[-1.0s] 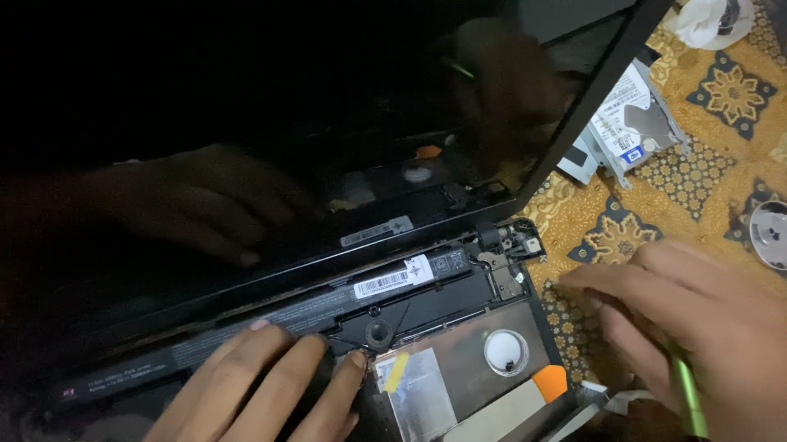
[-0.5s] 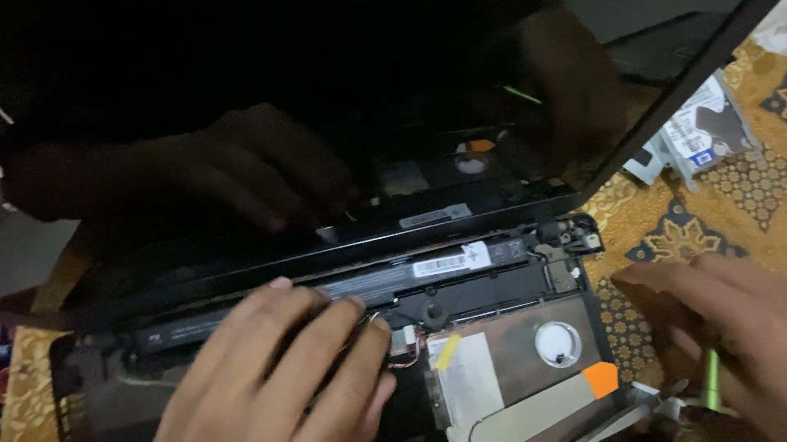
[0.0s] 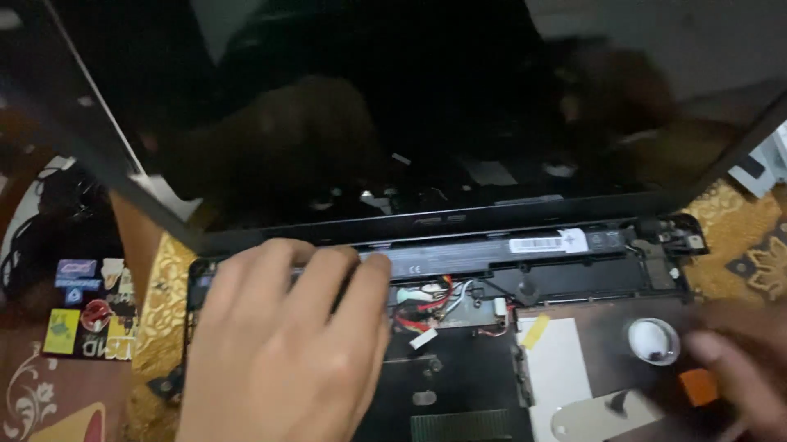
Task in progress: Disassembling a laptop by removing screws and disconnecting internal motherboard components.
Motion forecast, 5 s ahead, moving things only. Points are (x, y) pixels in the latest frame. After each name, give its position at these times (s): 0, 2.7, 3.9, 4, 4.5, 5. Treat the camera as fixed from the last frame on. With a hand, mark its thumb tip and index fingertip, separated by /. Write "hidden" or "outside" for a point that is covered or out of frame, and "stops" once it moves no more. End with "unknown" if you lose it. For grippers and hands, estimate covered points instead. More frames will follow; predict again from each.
green screwdriver: hidden hidden (289, 384) (283, 371) (285, 351) (243, 348)
left hand: (386, 293)/(380, 260) (197, 324)/(177, 283) (165, 294)/(175, 275) (182, 291)/(171, 276) (210, 296)/(191, 278) (219, 324)/(198, 276)

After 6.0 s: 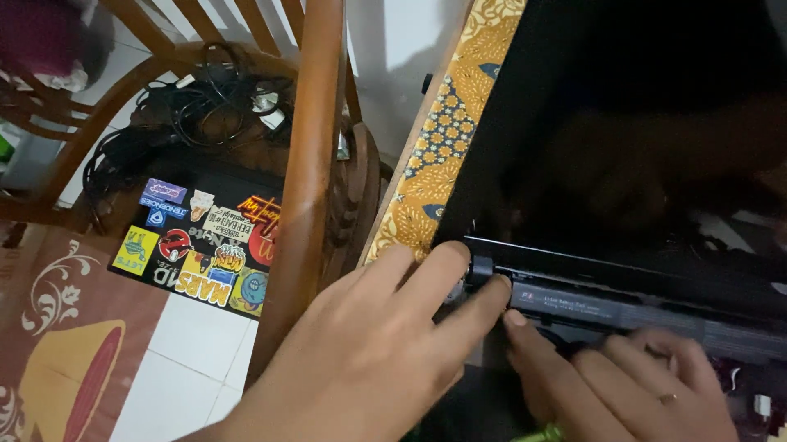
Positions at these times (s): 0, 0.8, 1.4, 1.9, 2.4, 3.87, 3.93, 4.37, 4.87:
green screwdriver: (539, 435) hidden hidden hidden hidden (632, 429) (629, 414) (641, 398) (664, 408)
grey display cable with barcode-labelled connector: hidden (499, 327) (508, 345) (521, 337) (530, 337) (559, 326) (562, 321) (576, 310) (577, 310)
left hand: (468, 343)/(500, 280) (451, 322)/(502, 279) (457, 329)/(504, 276) (467, 332)/(507, 281) (473, 327)/(497, 300) (473, 316)/(503, 287) (459, 321)/(506, 289) (497, 376)/(510, 326) (448, 333)/(499, 309)
right hand: (541, 345)/(514, 311) (533, 397)/(510, 339) (533, 414)/(523, 365) (541, 367)/(567, 385) (566, 412)/(542, 339) (613, 338)/(628, 397) (627, 349)/(619, 346) (623, 327)/(643, 302) (638, 334)/(654, 300)

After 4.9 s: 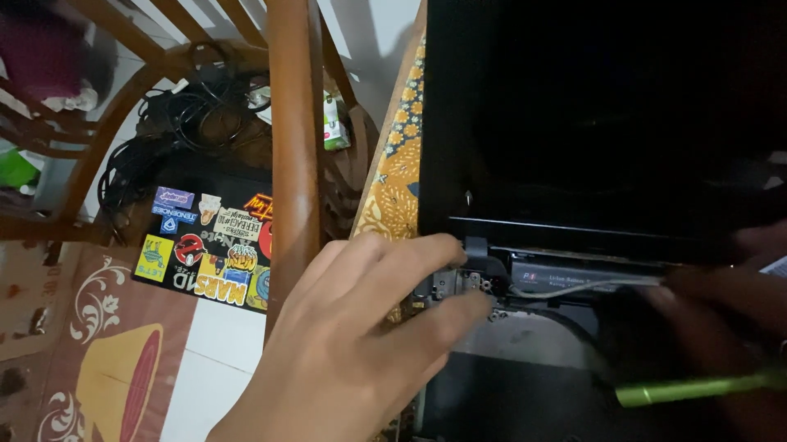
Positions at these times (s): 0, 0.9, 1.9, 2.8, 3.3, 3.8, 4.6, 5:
green screwdriver: (698, 388) (690, 382) hidden hidden outside (537, 352) (547, 347) (551, 354)
grey display cable with barcode-labelled connector: (593, 285) (597, 289) hidden (609, 313) stops
left hand: (434, 324)/(483, 294) (442, 299)/(466, 335) (443, 305)/(498, 272) (452, 294)/(525, 298) (462, 315)/(509, 304) (437, 309)/(498, 303) (430, 321)/(512, 318) (436, 319)/(510, 320)
right hand: (665, 307)/(681, 268) (659, 307)/(667, 277) unknown

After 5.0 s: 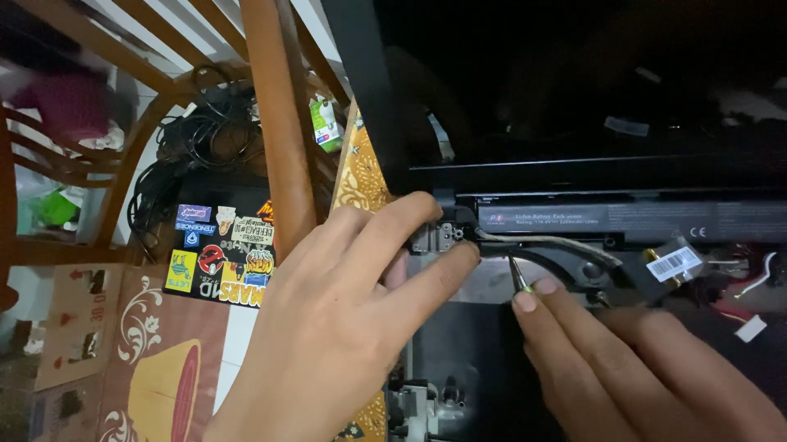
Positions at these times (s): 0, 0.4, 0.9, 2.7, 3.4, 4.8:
green screwdriver: (524, 289) (579, 359) (645, 394) hidden outside outside
grey display cable with barcode-labelled connector: (566, 242) (566, 242) (566, 242) (434, 336) hidden (565, 392)
left hand: (400, 257)/(464, 247) (402, 257)/(468, 246) (400, 256)/(469, 243) (415, 278)/(465, 285) (465, 282)/(469, 249) (483, 319)/(573, 271)
right hand: (534, 346)/(527, 298) (597, 438)/(579, 365) (634, 403)/(645, 385) unknown

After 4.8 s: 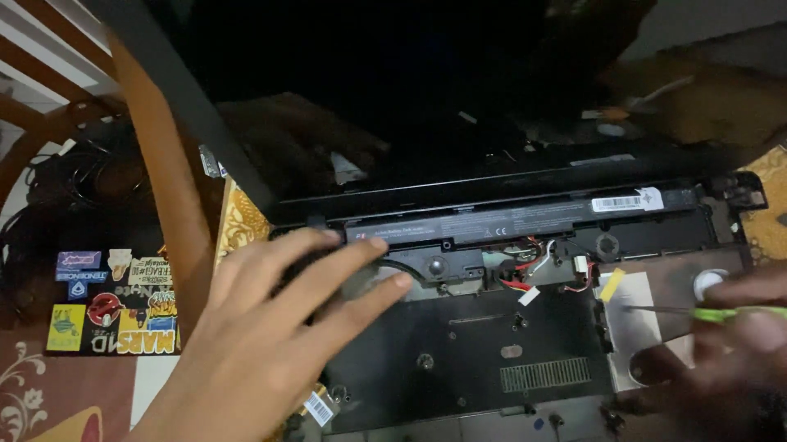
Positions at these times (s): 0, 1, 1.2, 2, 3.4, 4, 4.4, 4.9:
green screwdriver: (726, 316) (591, 267) (592, 269) (589, 290) (526, 270) (528, 267) stops
left hand: (351, 326)/(406, 276) (435, 349)/(443, 267) (435, 338)/(453, 286) (427, 321)/(449, 281) (456, 426)/(449, 281) (421, 356)/(455, 284) (460, 421)/(455, 288) (438, 373)/(455, 288)
right hand: (733, 317)/(701, 301) (520, 272)/(510, 257) (518, 273)/(504, 257) (512, 296)/(497, 268) (530, 307)/(512, 209) (518, 338)/(486, 235) (518, 319)/(488, 223) (504, 286)/(506, 242)

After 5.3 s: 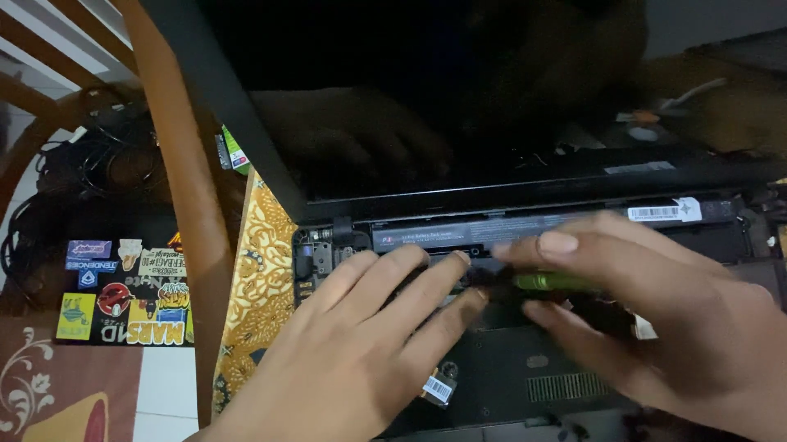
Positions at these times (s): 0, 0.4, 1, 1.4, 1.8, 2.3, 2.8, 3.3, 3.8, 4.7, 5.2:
green screwdriver: (553, 282) (554, 281) (549, 287) hidden hidden hidden (560, 278) (558, 283) (552, 288) outside outside
left hand: (470, 410)/(477, 295) (454, 367)/(472, 296) (432, 335)/(477, 297) (430, 334)/(485, 295) (419, 339)/(481, 291) (426, 332)/(481, 291) (429, 331)/(479, 301) (423, 328)/(476, 291) (429, 332)/(479, 294) (403, 301)/(390, 272) (406, 305)/(390, 280)
right hand: (547, 318)/(528, 227) (568, 310)/(547, 238) (529, 298)/(521, 237) (527, 312)/(506, 266) (545, 311)/(507, 299) (542, 301)/(510, 287) (523, 302)/(542, 234) (527, 306)/(526, 279) (526, 307)/(526, 270) outside outside

